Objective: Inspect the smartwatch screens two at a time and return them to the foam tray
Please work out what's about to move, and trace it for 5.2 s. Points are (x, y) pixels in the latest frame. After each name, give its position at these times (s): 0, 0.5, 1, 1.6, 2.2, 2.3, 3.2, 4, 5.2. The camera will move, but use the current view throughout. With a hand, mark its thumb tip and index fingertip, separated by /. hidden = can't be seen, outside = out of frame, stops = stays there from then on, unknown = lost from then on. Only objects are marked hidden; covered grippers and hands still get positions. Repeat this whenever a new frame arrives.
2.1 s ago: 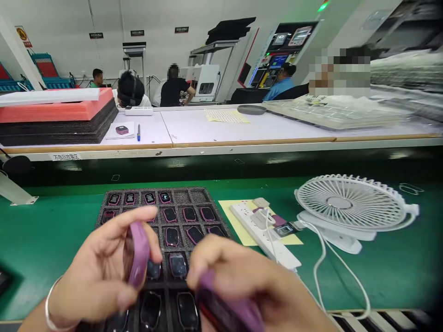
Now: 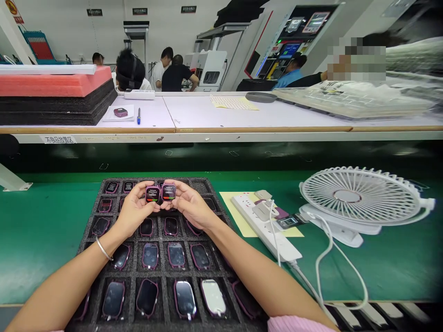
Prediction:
purple smartwatch: (152, 195) (153, 193) (152, 194) (151, 195) (156, 196) (156, 196) (153, 190) (138, 77) (147, 193)
purple smartwatch: (168, 192) (168, 192) (167, 193) (167, 194) (170, 194) (171, 193) (168, 189) (183, 67) (166, 193)
left hand: (160, 203)/(153, 184) (159, 203)/(153, 184) (158, 205)/(152, 185) (158, 203)/(153, 185) (156, 200)/(155, 186) (157, 200)/(156, 187) (150, 197)/(153, 180) (158, 103)/(140, 32) (154, 203)/(150, 180)
right hand: (170, 202)/(165, 182) (169, 202)/(165, 182) (167, 202)/(164, 184) (167, 203)/(163, 184) (167, 199)/(166, 185) (167, 198)/(166, 186) (172, 184)/(165, 179) (187, 91)/(178, 30) (169, 206)/(161, 181)

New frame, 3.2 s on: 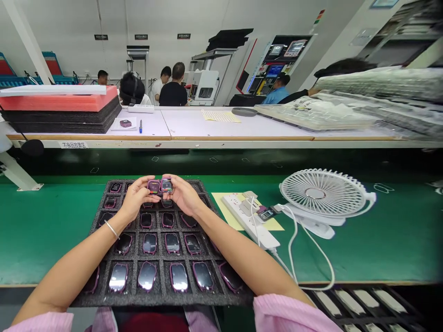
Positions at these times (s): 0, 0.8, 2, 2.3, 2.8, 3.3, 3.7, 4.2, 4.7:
purple smartwatch: (154, 186) (147, 104) (149, 187) (150, 191) (153, 193) stops
purple smartwatch: (166, 185) (174, 101) (165, 187) (164, 190) (166, 192) stops
left hand: (151, 191)/(154, 178) (159, 120)/(149, 80) (155, 194)/(151, 176) (156, 195)/(152, 183) (156, 196)/(154, 184) (153, 199)/(153, 185) stops
right hand: (169, 180)/(164, 177) (176, 114)/(171, 81) (166, 197)/(161, 177) (166, 193)/(161, 182) (166, 197)/(162, 185) (167, 203)/(162, 187) stops

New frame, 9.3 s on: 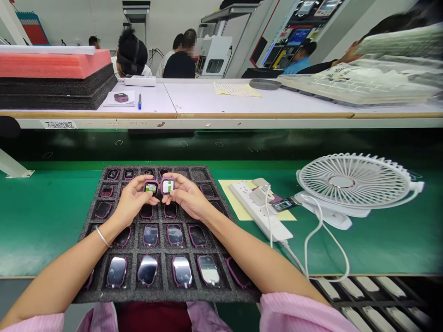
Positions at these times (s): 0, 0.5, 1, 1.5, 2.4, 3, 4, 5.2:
left hand: (155, 192)/(152, 178) (156, 189)/(153, 181) (156, 194)/(153, 179) (156, 191)/(151, 180) (153, 186)/(151, 180) (156, 196)/(151, 175) (153, 187)/(152, 180) (147, 184)/(150, 176)
right hand: (168, 193)/(164, 177) (166, 188)/(163, 180) (166, 192)/(164, 178) (165, 192)/(162, 178) (163, 193)/(162, 184) (164, 197)/(164, 178) (165, 192)/(165, 182) (171, 179)/(165, 173)

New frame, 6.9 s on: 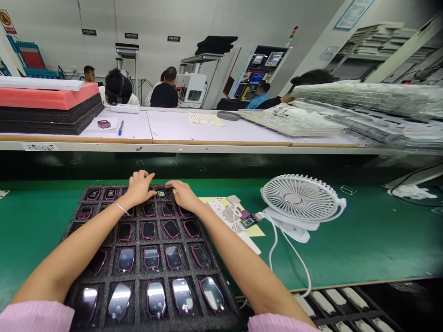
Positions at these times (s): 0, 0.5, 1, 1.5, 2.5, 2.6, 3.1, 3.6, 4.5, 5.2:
purple smartwatch: (85, 212) (85, 212) (82, 213) (82, 213) (85, 199) (95, 204) (113, 210) stops
purple smartwatch: (105, 208) (105, 208) (105, 208) (105, 208) (114, 205) (126, 205) (131, 211) stops
left hand: (155, 192)/(155, 175) (94, 210)/(90, 202) (91, 213)/(84, 206) (92, 212)/(86, 205) (101, 202)/(102, 195) (113, 205)/(112, 197) (124, 213)/(125, 200) stops
right hand: (178, 194)/(165, 187) (176, 193)/(163, 188) (170, 194)/(157, 187) (180, 191)/(169, 182) (111, 204)/(115, 201) (122, 200)/(124, 200) (134, 212)/(129, 203) (136, 213)/(128, 203) (135, 217)/(128, 203) (136, 218)/(129, 203)

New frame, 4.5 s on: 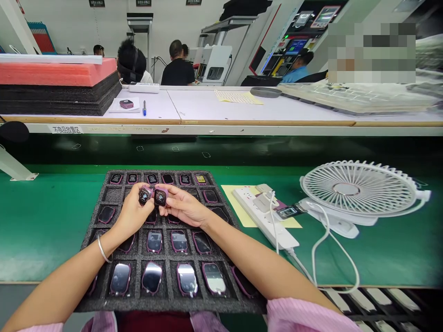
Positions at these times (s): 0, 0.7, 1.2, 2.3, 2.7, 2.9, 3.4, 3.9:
left hand: (151, 198)/(149, 187) (151, 198)/(149, 187) (151, 198)/(149, 187) (155, 197)/(150, 190) (147, 183)/(148, 182) (146, 184)/(149, 181) (154, 196)/(150, 185) (150, 195)/(148, 184)
right hand: (166, 200)/(155, 187) (167, 201)/(156, 187) (167, 201)/(156, 187) (166, 200)/(155, 187) (170, 186)/(163, 183) (170, 188)/(164, 183) (169, 200)/(164, 185) (166, 201)/(159, 187)

